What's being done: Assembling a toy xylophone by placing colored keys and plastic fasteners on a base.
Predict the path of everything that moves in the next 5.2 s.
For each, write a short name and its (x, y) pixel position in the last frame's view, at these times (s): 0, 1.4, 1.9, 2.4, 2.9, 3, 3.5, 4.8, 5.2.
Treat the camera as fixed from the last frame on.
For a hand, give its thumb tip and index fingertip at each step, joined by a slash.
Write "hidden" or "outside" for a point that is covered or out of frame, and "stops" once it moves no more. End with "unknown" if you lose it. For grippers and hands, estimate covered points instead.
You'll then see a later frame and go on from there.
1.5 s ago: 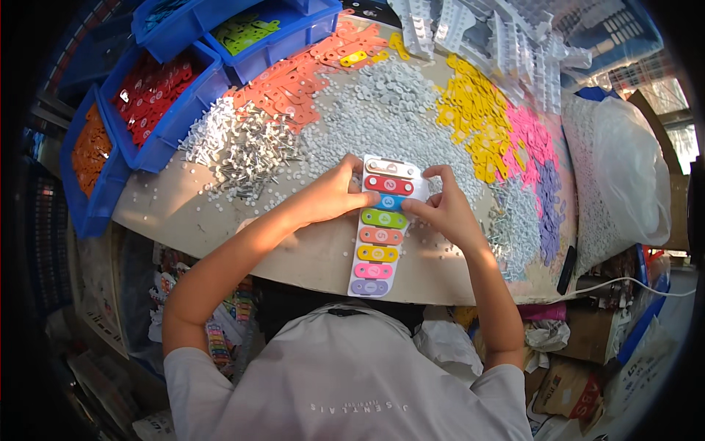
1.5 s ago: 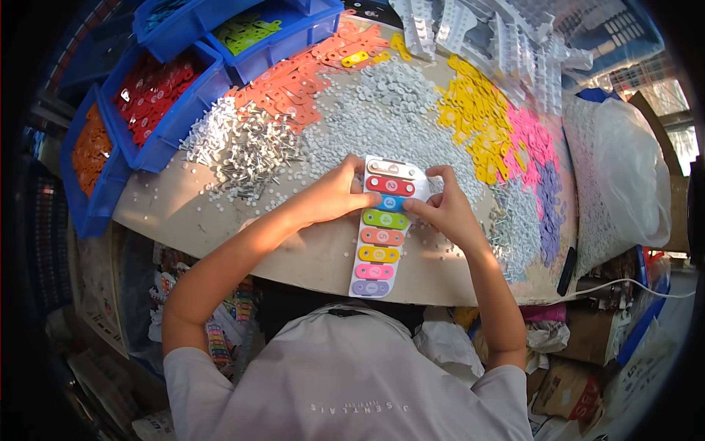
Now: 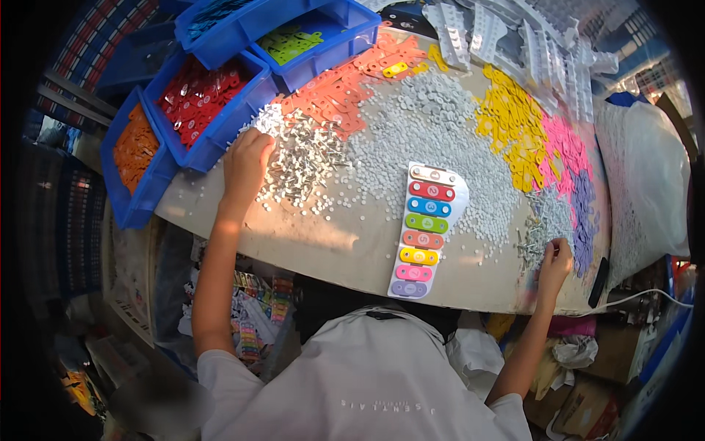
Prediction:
white plastic pin: hidden hidden (339, 149) (422, 217) (417, 221) stops
white plastic pin: hidden hidden hidden hidden hidden hidden hidden (282, 154) (391, 228)
left hand: (271, 146)/(270, 142) (253, 147)/(252, 139) (323, 169)/(327, 160) (405, 216)/(405, 216) (417, 218)/(407, 207) (417, 218)/(407, 209) (409, 216)/(402, 207) (276, 160)/(278, 157) (383, 231)/(386, 223)
right hand: (551, 245)/(553, 245) (447, 228)/(453, 225) (440, 225)/(450, 231) (438, 221)/(446, 237) (437, 221)/(435, 230) (436, 221)/(435, 230) (436, 220)/(439, 230) (550, 251)/(552, 249) (516, 243)/(515, 229)

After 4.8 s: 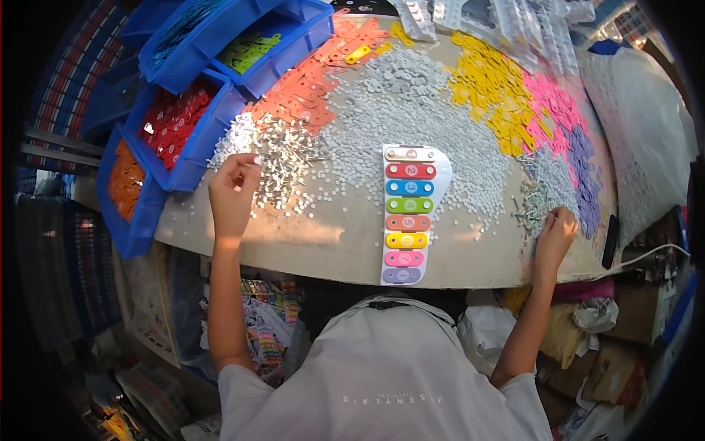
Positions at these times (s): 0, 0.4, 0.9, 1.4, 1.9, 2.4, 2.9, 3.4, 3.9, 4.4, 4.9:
white plastic pin: (258, 161) (376, 215) (380, 222) (378, 225) (382, 221) (391, 219) stops
left hand: (253, 168)/(255, 164) (367, 219)/(369, 212) (371, 223)/(374, 222) (368, 222)/(370, 222) (372, 221)/(376, 219) (384, 220)/(387, 222) (388, 220)/(377, 207) (408, 219)/(399, 192) (416, 223)/(407, 195) (319, 166)/(317, 161) (254, 133)/(249, 136)
right hand: (553, 214)/(555, 213) (512, 212)/(509, 197) (510, 204)/(510, 192) (549, 218)/(553, 212) (555, 210)/(560, 209) (427, 223)/(435, 217) (425, 228)/(432, 220) (420, 220)/(424, 235) (422, 219)/(425, 236) (520, 205)/(521, 203) (550, 215)/(553, 214)

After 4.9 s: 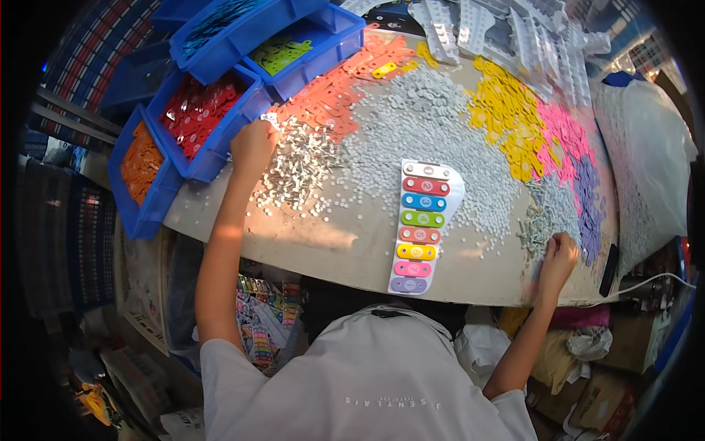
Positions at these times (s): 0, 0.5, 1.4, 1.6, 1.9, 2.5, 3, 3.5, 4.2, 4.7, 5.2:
white plastic pin: hidden (301, 141) (406, 248) stops
white plastic pin: hidden hidden (544, 228) (484, 237) (435, 248) (431, 254) stops
white plastic pin: hidden hidden hidden hidden hidden hidden hidden hidden (305, 158) (398, 267) (400, 265)
left hand: (276, 133)/(271, 136) (294, 143)/(297, 146) (398, 250)/(398, 250) (399, 252)/(393, 244) (406, 248)/(393, 230) (411, 250)/(400, 236) (417, 251)/(405, 236) (315, 159)/(312, 157) (300, 165)/(301, 160) (390, 271)/(396, 267) (395, 267)/(397, 254)
right hand: (553, 240)/(556, 239) (555, 239)/(557, 240) (546, 235)/(546, 230) (482, 244)/(484, 241) (432, 258)/(437, 252) (426, 255)/(435, 251) (425, 255)/(428, 251) (535, 238)/(542, 227) (550, 242)/(554, 243) (554, 248)/(556, 247) (481, 264)/(486, 259)

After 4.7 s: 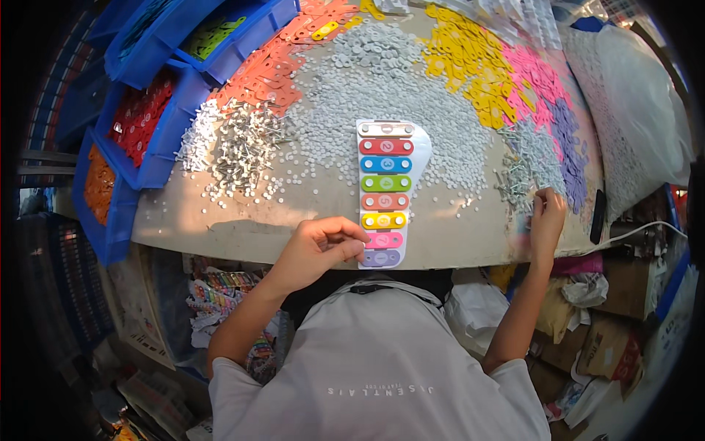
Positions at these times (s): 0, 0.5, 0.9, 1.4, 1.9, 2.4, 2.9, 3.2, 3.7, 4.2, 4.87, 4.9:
toy xylophone with colored keys: (384, 193) (384, 193) (386, 193) (389, 193) (391, 194) (387, 193) (387, 193) (387, 193) (387, 193) (385, 192) (397, 187) (397, 186)
white plastic pin: hidden (456, 216) (398, 240) stops
white plastic pin: hidden hidden hidden hidden hidden hidden (209, 142) (319, 208) (367, 260) (373, 260) (392, 248) (393, 247)
white plastic pin: hidden hidden hidden hidden hidden hidden hidden hidden (429, 242) (395, 258) (413, 249) (412, 248)
left hand: (358, 246)/(365, 240) (364, 240)/(364, 225) (375, 241)/(361, 213) (384, 240)/(374, 209) (384, 238)/(374, 208) (203, 133)/(202, 130) (206, 145)/(204, 145) (318, 217)/(319, 202) (362, 265)/(367, 259) (372, 259)/(360, 227) (388, 248)/(375, 238) (390, 247)/(376, 237)
right hand: (538, 198)/(539, 197) (459, 224)/(464, 220) (402, 251)/(404, 242) (397, 240)/(406, 246) (400, 236)/(402, 242) (535, 208)/(538, 194) (534, 204)/(534, 202) (541, 207)/(541, 200) (430, 244)/(431, 236) (398, 263)/(401, 257) (404, 245)/(409, 240) (405, 244)/(409, 239)

